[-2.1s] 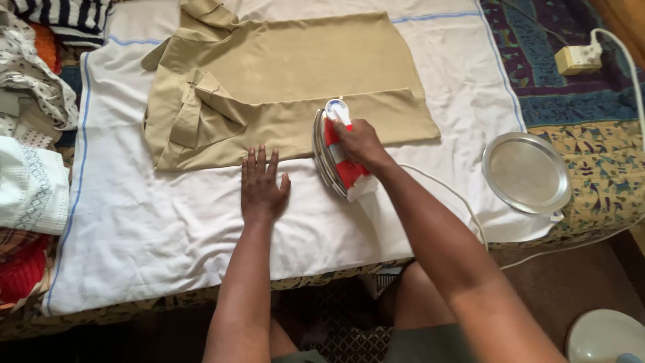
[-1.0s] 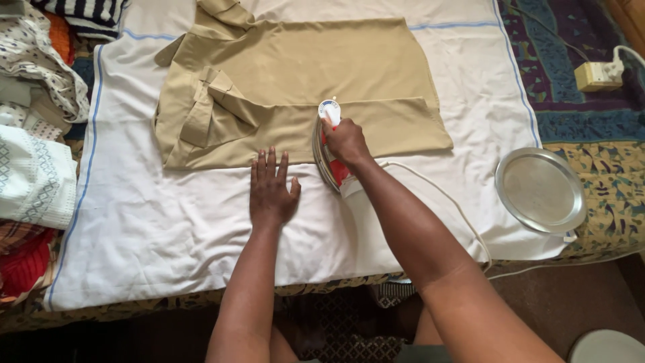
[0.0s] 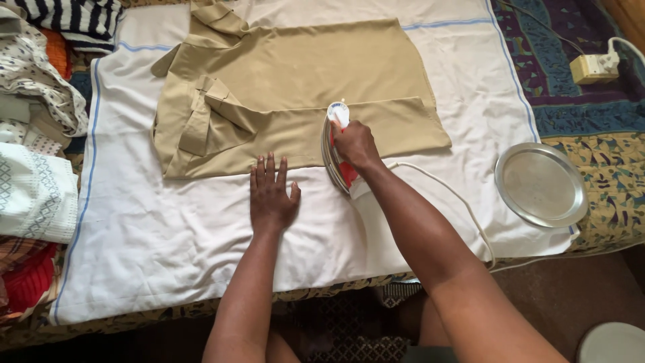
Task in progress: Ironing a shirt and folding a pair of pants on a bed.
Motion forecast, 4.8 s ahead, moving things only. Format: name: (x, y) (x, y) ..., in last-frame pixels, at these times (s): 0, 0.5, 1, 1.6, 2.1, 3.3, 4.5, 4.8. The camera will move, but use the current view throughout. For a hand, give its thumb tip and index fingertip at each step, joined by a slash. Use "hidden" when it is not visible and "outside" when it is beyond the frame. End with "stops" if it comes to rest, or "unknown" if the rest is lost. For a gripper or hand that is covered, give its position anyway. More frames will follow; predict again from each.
red and white electric iron: (344, 153) (355, 155) (374, 159) (389, 157) (406, 157) (425, 161) (429, 149) (426, 166)
right hand: (332, 120)/(345, 135) (345, 125)/(361, 139) (364, 132)/(379, 142) (381, 127)/(396, 140) (399, 128)/(414, 141) (423, 131)/(437, 147) (429, 117)/(442, 136) (427, 140)/(438, 159)

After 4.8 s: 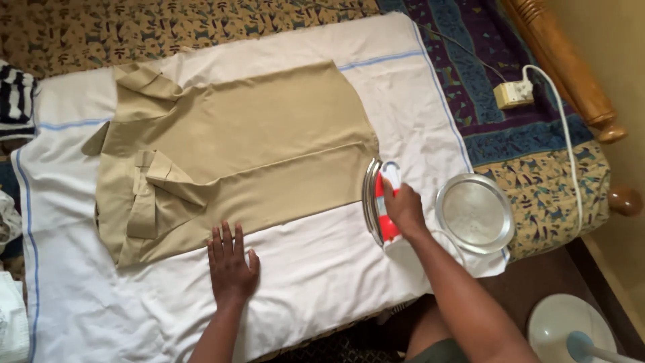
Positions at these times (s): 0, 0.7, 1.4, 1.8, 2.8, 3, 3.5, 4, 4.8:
red and white electric iron: (386, 204) (399, 224) (299, 282) (247, 258) (231, 267) (222, 269) (176, 282) (186, 286) (179, 292)
khaki short-sleeved shirt: (238, 161) (238, 161) (243, 165) (240, 174) (232, 179) (231, 178) (229, 178) (232, 178) (236, 176)
left hand: (252, 250)/(236, 223) (253, 250)/(235, 223) (146, 258)/(144, 265) (135, 262)/(138, 267) (128, 265)/(132, 271) (128, 266)/(132, 272) (126, 267)/(129, 274) (130, 266)/(131, 272) (134, 264)/(135, 270)
right hand: (383, 180)/(396, 194) (400, 178)/(402, 201) (296, 232)/(313, 241) (248, 231)/(260, 221) (242, 235)/(256, 225) (236, 239)/(246, 230) (187, 259)/(215, 243) (194, 262)/(219, 245) (185, 263)/(216, 246)

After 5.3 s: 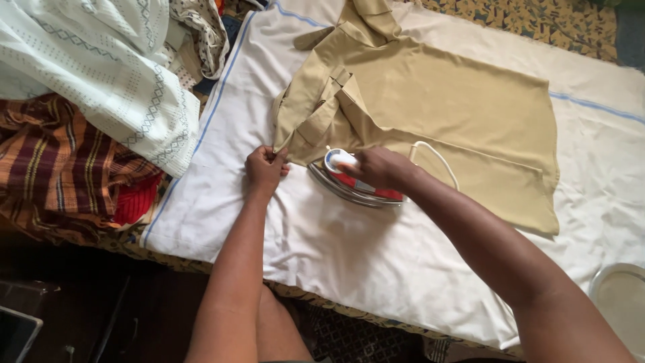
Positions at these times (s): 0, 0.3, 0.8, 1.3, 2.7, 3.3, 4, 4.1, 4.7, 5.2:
red and white electric iron: (357, 180) (343, 173) (425, 198) (520, 262) (632, 319) (614, 312) stops
khaki short-sleeved shirt: (415, 125) (416, 124) (417, 126) (430, 133) stops
left hand: (286, 149)/(281, 155) (286, 148)/(280, 154) (285, 148)/(279, 153) (318, 168)/(307, 157) (395, 230)/(386, 209) (358, 185)/(347, 163) (358, 190)/(349, 165) (357, 190)/(349, 165) (356, 190)/(348, 165) (360, 172)/(353, 153)
right hand: (338, 168)/(371, 179) (321, 162)/(345, 168) (415, 175)/(425, 185) (537, 228)/(528, 247) outside (423, 186)/(429, 179) (402, 104)/(403, 109) (405, 119)/(405, 124) (397, 132)/(396, 140) (399, 142)/(400, 142)

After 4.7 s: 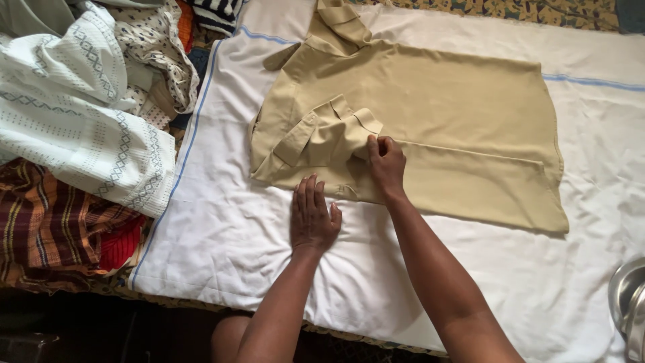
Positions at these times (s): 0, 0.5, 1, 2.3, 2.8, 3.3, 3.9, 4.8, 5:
khaki short-sleeved shirt: (406, 129) (407, 127) (402, 127) (414, 118) (411, 125) (408, 131) (402, 129) (414, 119) (401, 122)
left hand: (333, 205)/(319, 181) (332, 187)/(321, 168) (329, 94)/(321, 99) (351, 37)/(348, 28) unknown
right hand: (369, 137)/(372, 144) (371, 148)/(374, 147) (370, 150)/(374, 153) (386, 145)/(383, 147) (381, 142)/(379, 146) (384, 147)/(381, 151) (383, 144)/(380, 149) (495, 82)/(500, 73) (513, 78)/(520, 55)

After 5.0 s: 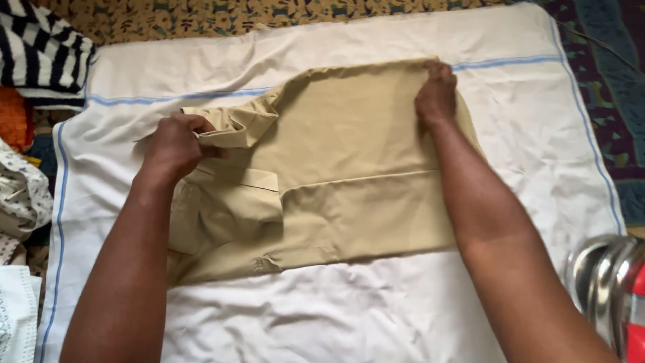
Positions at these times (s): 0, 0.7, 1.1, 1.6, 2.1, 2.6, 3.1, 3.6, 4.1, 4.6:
khaki short-sleeved shirt: (322, 169) (314, 170) (336, 218) (339, 240) (342, 234) (338, 229) (331, 225) (331, 225) (331, 225) (343, 224)
left hand: (220, 152)/(212, 135) (171, 116)/(177, 108) (161, 240)/(162, 224) (180, 246)/(162, 244) (189, 174)/(169, 169) (175, 183)/(162, 168) (319, 200)/(306, 167) (316, 203)/(302, 174) (245, 178)/(214, 160) (191, 148)/(145, 144)
right hand: (428, 88)/(427, 64) (428, 83)/(429, 78) (479, 158)/(481, 152) (467, 187)/(490, 174) (456, 169)/(470, 140) (458, 165)/(475, 142) (323, 195)/(324, 169) (409, 158)/(452, 134) (407, 156)/(451, 132) (413, 156)/(457, 132)

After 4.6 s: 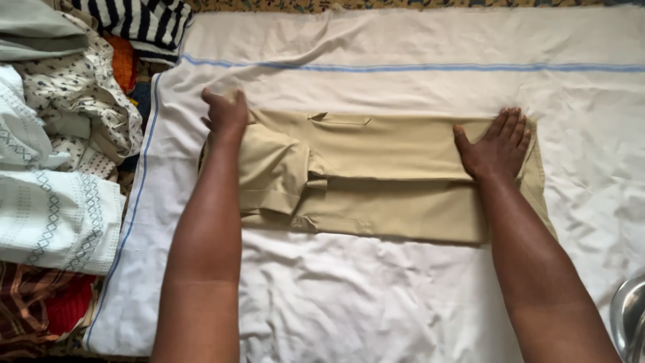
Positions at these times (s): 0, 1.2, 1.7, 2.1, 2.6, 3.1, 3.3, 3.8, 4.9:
red and white electric iron: (640, 335) (640, 335) (640, 335) (640, 335) outside outside (616, 255) (402, 144) (392, 133)
khaki short-sleeved shirt: (371, 176) (356, 179) stops
left hand: (243, 95)/(205, 86) (306, 141)/(276, 118) (297, 145)/(268, 121) (378, 254)/(361, 217) (378, 250)/(362, 213) (376, 257)/(359, 220) (378, 259)/(362, 223) (376, 259)/(362, 227) (376, 263)/(362, 230)
right hand: (454, 127)/(507, 108) (451, 127)/(504, 107) (461, 139)/(510, 115) (494, 279)/(549, 264) outside outside outside (400, 113)/(405, 134) (381, 103)/(396, 117)

